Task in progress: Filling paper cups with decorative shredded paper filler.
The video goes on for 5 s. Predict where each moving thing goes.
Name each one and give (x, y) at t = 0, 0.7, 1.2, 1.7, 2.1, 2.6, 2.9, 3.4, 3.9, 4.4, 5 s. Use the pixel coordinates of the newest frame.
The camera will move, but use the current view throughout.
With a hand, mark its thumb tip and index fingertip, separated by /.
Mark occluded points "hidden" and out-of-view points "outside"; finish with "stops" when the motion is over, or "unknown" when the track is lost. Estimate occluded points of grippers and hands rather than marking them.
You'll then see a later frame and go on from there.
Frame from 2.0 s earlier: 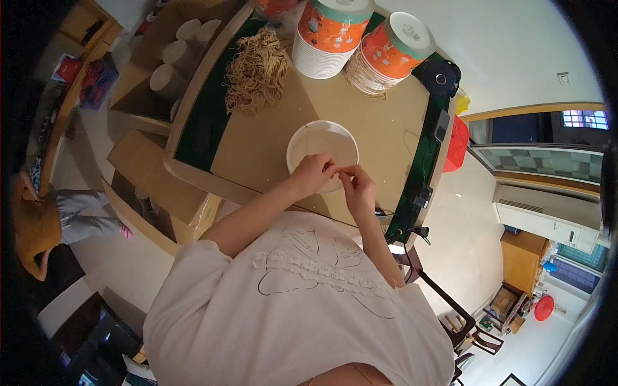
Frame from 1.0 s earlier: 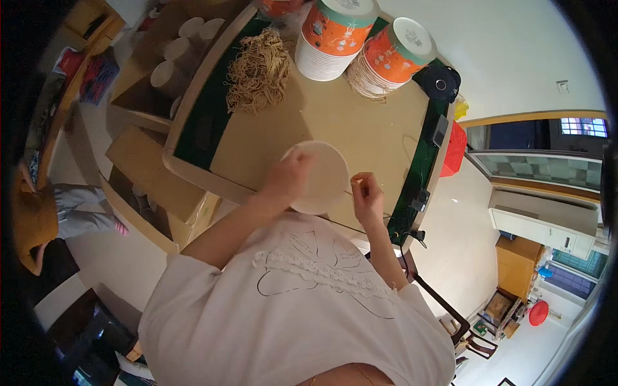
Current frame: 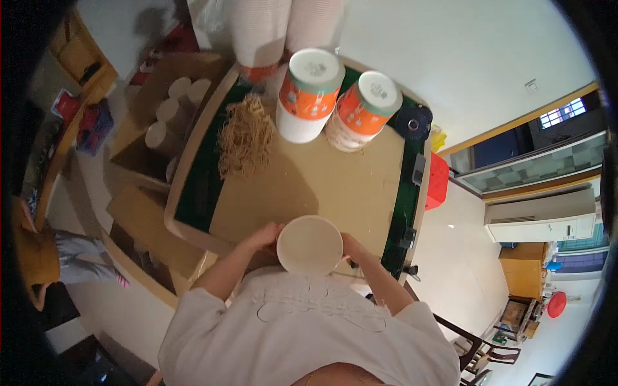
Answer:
orange paper bucket with twine handle: (310, 246) (399, 80) (368, 106) stops
orange paper bucket: (311, 84) (311, 84) (311, 84) (311, 84) (311, 84) (311, 84) (311, 84) (315, 76) (335, 45) (321, 171) (330, 177)
orange paper bucket: hidden hidden hidden hidden hidden hidden hidden hidden hidden (307, 218) (333, 203)
orange paper bucket: hidden hidden hidden hidden hidden hidden hidden hidden hidden (306, 226) (333, 210)
orange paper bucket: hidden hidden hidden hidden hidden hidden hidden hidden hidden (307, 233) (336, 221)
left hand: (291, 221)/(299, 232) (365, 105)/(385, 78) (306, 192)/(312, 184) (252, 175)/(251, 175) (234, 162)/(232, 163) (244, 176)/(242, 169) (276, 116)/(276, 114) (279, 81)/(282, 80) (263, 55)/(275, 44) (297, 215)/(277, 177) (291, 220)/(291, 199)
right hand: (331, 238)/(327, 236) (428, 100)/(424, 88) (402, 118)/(405, 96) (391, 130)/(392, 114) (361, 222)/(357, 211) (354, 221)/(351, 210) (336, 152)/(341, 133) (317, 122)/(327, 98) (354, 91)/(382, 58) (336, 227)/(346, 212) (353, 223)/(347, 196)

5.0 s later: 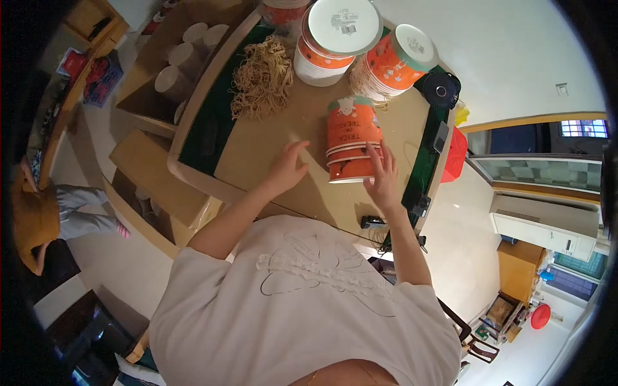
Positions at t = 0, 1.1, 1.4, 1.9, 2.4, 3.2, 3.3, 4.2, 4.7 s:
orange paper bucket: (352, 124) (311, 178) (318, 163) (312, 171) (304, 160) (286, 135) stops
orange paper bucket: (353, 151) (321, 180) (326, 173) (354, 132) (358, 106) stops
orange paper bucket: (353, 157) (325, 182) (330, 178) (373, 135) (400, 155) (351, 183) (351, 183) (351, 183) (341, 173)
orange paper bucket: (353, 171) (354, 201) (356, 203) (420, 141) (455, 164) (442, 167) (427, 169) (393, 154) (393, 154)
left hand: (306, 165)/(308, 142) (316, 156)/(318, 149) (316, 168)/(317, 159) (286, 153)/(284, 147) (276, 145)/(274, 140) (330, 64)/(345, 39) (337, 43)/(348, 20) (250, 103)/(248, 100) (243, 82)/(242, 82)
right hand: (371, 177)/(369, 146) (376, 166)/(373, 158) (376, 171)/(370, 161) (440, 133)/(440, 128) (474, 156)/(474, 154) (469, 176)/(468, 181) (457, 175)/(456, 179) (398, 189)/(399, 193) (373, 180)/(375, 190)

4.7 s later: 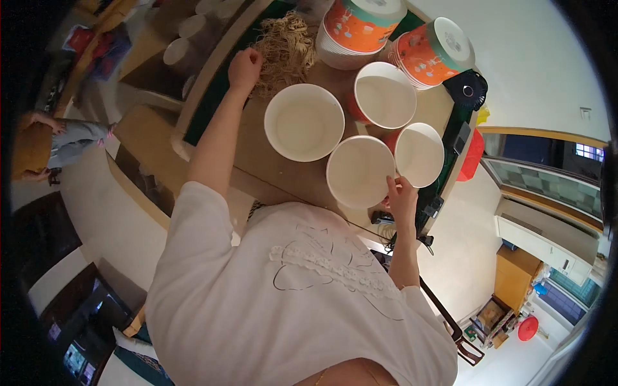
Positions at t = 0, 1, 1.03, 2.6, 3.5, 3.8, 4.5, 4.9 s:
orange paper bucket: (361, 172) (358, 171) (358, 171) (361, 171) (361, 171) (361, 171) (348, 192) (338, 183)
piece of tan twine: hidden hidden hidden (349, 225) (342, 216) (344, 212) (360, 212) (352, 204)
left hand: (259, 59)/(257, 59) outside outside (327, 228)/(335, 222) (326, 222)/(323, 218) (340, 216)/(336, 213) (354, 203)/(356, 198) (347, 201)/(356, 193)
right hand: (390, 177)/(391, 188) (387, 171)/(385, 168) (388, 170)/(386, 167) (366, 250)/(362, 250) (354, 245)/(352, 234) (343, 221)/(346, 214) (365, 214)/(365, 213) (354, 207)/(355, 206)

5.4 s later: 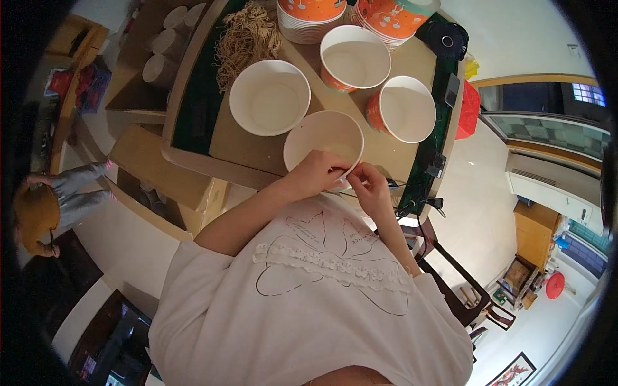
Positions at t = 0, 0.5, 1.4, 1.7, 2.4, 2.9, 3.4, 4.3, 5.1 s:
orange paper bucket: (323, 148) (322, 158) (349, 154) (345, 154) (344, 158) (344, 155) (342, 157) (347, 133) (338, 142)
piece of tan twine: (346, 175) (349, 182) hidden hidden (356, 178) (356, 185) (360, 186) (335, 172) (352, 169)
left hand: (341, 174)/(348, 172) (351, 166)/(354, 165) (359, 175)/(361, 178) (356, 186)/(359, 186) (353, 177)/(354, 177) (345, 172)/(343, 166) (349, 197)/(349, 189) (327, 185)/(322, 176) (344, 181)/(340, 176)
right hand: (349, 176)/(351, 174) (352, 188)/(356, 184) (325, 201)/(325, 194) (348, 179)/(348, 176) (365, 171)/(366, 165) (361, 177)/(363, 172) (364, 176)/(367, 173) (355, 164)/(357, 165) (354, 171)/(356, 168)

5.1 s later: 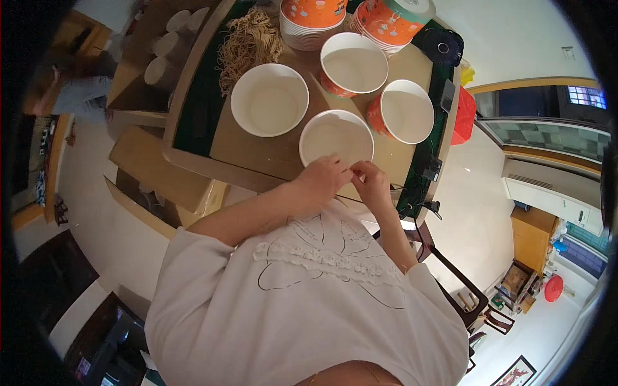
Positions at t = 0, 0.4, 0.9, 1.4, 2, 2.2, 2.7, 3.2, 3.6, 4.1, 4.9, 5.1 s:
left hand: (342, 184)/(338, 178) (345, 166)/(344, 165) (349, 179)/(342, 172) (346, 177)/(340, 174) (345, 172)/(344, 177) (343, 170)/(343, 173) (341, 174)/(343, 175) (340, 170)/(341, 174) stops

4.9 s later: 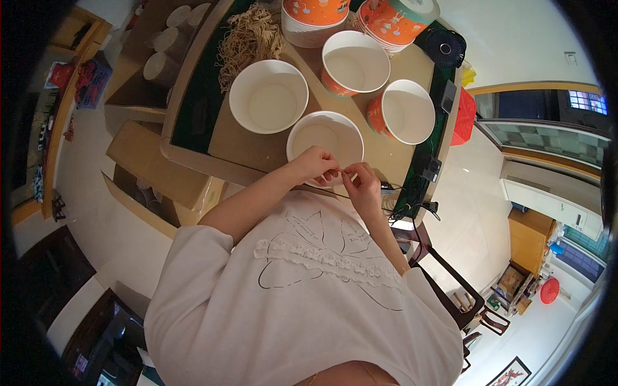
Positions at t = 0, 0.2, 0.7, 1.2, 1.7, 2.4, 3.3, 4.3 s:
left hand: (338, 165)/(338, 172) (337, 168)/(337, 172) (336, 169)/(337, 169) (337, 166)/(337, 167) (339, 165)/(338, 166) (333, 173)/(337, 156) (342, 172)/(338, 173) (338, 172)/(337, 174)

